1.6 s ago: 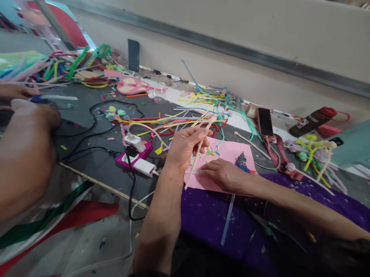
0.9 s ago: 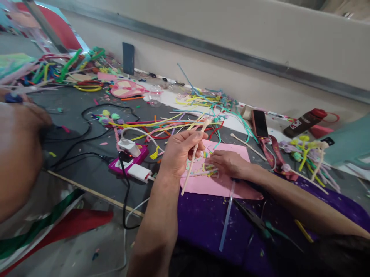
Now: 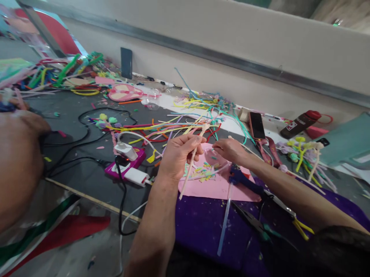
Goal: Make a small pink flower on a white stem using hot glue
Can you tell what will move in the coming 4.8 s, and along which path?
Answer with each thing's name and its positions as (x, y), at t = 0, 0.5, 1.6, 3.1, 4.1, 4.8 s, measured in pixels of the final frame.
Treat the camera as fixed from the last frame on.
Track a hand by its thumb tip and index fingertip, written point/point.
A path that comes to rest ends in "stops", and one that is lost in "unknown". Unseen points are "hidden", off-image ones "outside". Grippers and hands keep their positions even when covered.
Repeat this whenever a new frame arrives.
white pipe cleaner stem with bud: (191, 162) (191, 163) (214, 176) (221, 172) (223, 170) (219, 171)
blue hot glue gun: (238, 175) (238, 175) (238, 175) (238, 175) (278, 156) (280, 149)
short pink pipe cleaner piece: hidden hidden (228, 154) (235, 168) (236, 154) (229, 162)
left hand: (201, 138)/(204, 143) (201, 139)/(205, 145) (229, 154)/(225, 159) (232, 157)/(226, 162) (229, 151)/(224, 158) (225, 155)/(221, 160)
right hand: (215, 147)/(213, 149) (205, 148)/(205, 149) (232, 155)/(230, 157) (249, 172)/(244, 167) (273, 167)/(260, 170) (275, 155)/(266, 160)

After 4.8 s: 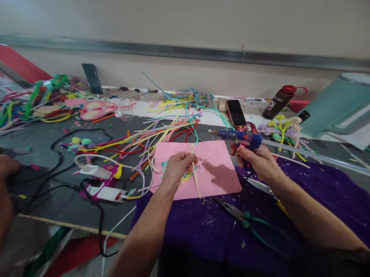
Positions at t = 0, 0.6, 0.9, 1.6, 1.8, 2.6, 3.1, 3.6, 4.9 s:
white pipe cleaner stem with bud: (194, 172) (199, 178) (199, 175) (197, 171) (197, 172) (196, 171) stops
blue hot glue gun: (243, 139) (239, 155) (240, 158) (238, 155) (237, 156) (234, 158) stops
right hand: (237, 147)/(234, 153) (235, 169)/(228, 168) (235, 173)/(228, 169) (232, 170)/(229, 169) (231, 170)/(228, 168) (228, 171)/(225, 170) (228, 170)/(224, 170) (227, 171)/(225, 174) (227, 168)/(226, 172)

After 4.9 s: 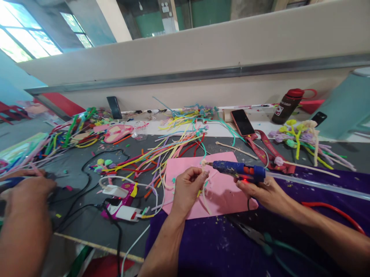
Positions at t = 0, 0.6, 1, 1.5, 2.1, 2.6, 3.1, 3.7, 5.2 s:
white pipe cleaner stem with bud: (203, 188) (201, 179) (203, 188) (207, 187) (219, 204) (219, 210) (219, 210) (207, 216) (205, 218)
blue hot glue gun: (242, 170) (238, 165) (232, 168) (230, 170) (225, 173) stops
short pink pipe cleaner piece: hidden (212, 175) (213, 175) (216, 176) (227, 187) (228, 190) (228, 191) (234, 181) (231, 184)
left hand: (208, 172)/(206, 178) (203, 171)/(202, 175) (203, 171)/(203, 176) (207, 173)/(207, 175) (224, 183)/(221, 189) (226, 187)/(222, 193) (226, 187)/(224, 195) (228, 192)/(226, 201) (226, 192)/(227, 198)
right hand: (237, 184)/(237, 187) (237, 173)/(238, 166) (236, 175)/(238, 168) (233, 179)/(235, 170) (231, 192)/(226, 187) (233, 191)/(229, 190) (235, 191)/(232, 192) (237, 181)/(236, 182) (237, 184)/(235, 186)

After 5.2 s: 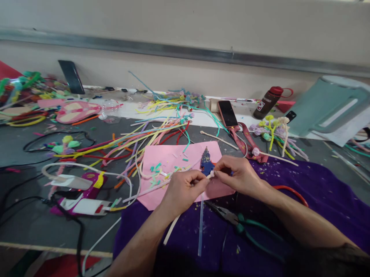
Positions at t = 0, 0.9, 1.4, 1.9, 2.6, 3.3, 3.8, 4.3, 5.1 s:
white pipe cleaner stem with bud: (184, 208) (183, 203) (185, 203) (184, 205) (186, 204) (204, 192) (211, 187) (215, 193) (217, 199)
short pink pipe cleaner piece: (213, 173) (213, 169) (215, 172) (215, 173) (216, 170) (204, 174) (205, 178) (204, 181) (201, 184)
left hand: (208, 181)/(207, 187) (207, 179)/(206, 185) (208, 182)/(207, 189) (209, 182)/(208, 188) (209, 180)/(208, 186) (206, 172)/(204, 180) (207, 174)/(205, 168) (208, 174)/(206, 175) (205, 171)/(203, 173)
right hand: (218, 173)/(216, 175) (218, 168)/(212, 161) (219, 165)/(211, 166) (217, 180)/(208, 169) (222, 168)/(212, 160) (208, 179)/(207, 178) (206, 182)/(208, 184) (207, 181)/(208, 187) (206, 181)/(207, 189)

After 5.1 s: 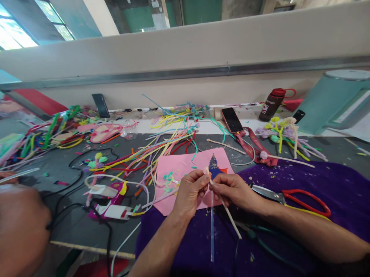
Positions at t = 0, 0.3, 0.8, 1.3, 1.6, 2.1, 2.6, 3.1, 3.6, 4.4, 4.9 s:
white pipe cleaner stem with bud: (223, 202) (223, 202) (218, 214) (211, 219) (211, 221) (207, 219) (207, 222) (218, 205) (222, 207) (222, 180) (220, 185)
short pink pipe cleaner piece: (208, 189) (207, 190) (214, 182) (220, 188) (220, 188) (219, 190) (219, 191) (211, 184) (210, 186) (206, 176) (208, 180)
left hand: (211, 176)/(209, 178) (212, 177)/(208, 179) (217, 184)/(214, 187) (222, 192)/(220, 193) (221, 192)/(219, 195) (223, 194)/(218, 195) (224, 192)/(218, 195) (212, 178)/(213, 181) (210, 177)/(214, 176) (205, 177)/(205, 179) (210, 181)/(205, 185)
right hand: (212, 186)/(214, 193) (212, 186)/(214, 195) (219, 178)/(213, 172) (222, 192)/(214, 185) (221, 190)/(217, 188) (219, 185)/(221, 186) (218, 184)/(221, 187) (213, 189)/(213, 198) (213, 188)/(216, 195) (219, 182)/(221, 185) (218, 188)/(221, 190)

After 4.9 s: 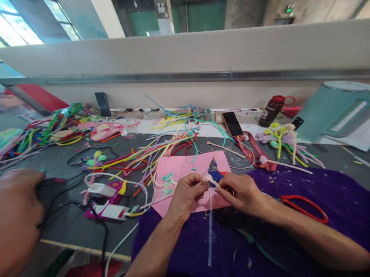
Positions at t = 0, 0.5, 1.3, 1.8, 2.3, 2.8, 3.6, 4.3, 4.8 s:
white pipe cleaner stem with bud: (220, 188) (220, 189) (219, 198) (205, 214) (207, 217) (203, 202) (203, 203) (197, 204) (197, 204)
blue hot glue gun: (215, 172) (215, 172) (215, 172) (215, 172) (215, 172) (215, 172) (216, 175) (229, 153) (232, 161)
short pink pipe cleaner piece: (208, 182) (207, 182) (211, 195) (199, 171) (206, 173) (197, 167) stops
left hand: (211, 183)/(205, 187) (212, 185)/(209, 176) (214, 187)/(215, 189) (205, 181)/(203, 187) (213, 186)/(213, 190) (204, 177)/(202, 179) (204, 177)/(203, 180) (196, 173)/(196, 179) (193, 173)/(194, 179)
right hand: (218, 190)/(221, 192) (217, 191)/(220, 193) (215, 195)/(223, 203) (215, 188)/(214, 190) (220, 180)/(216, 180) (225, 174)/(221, 174) (224, 184)/(221, 173) (240, 170)/(229, 165) (241, 182)/(229, 179)

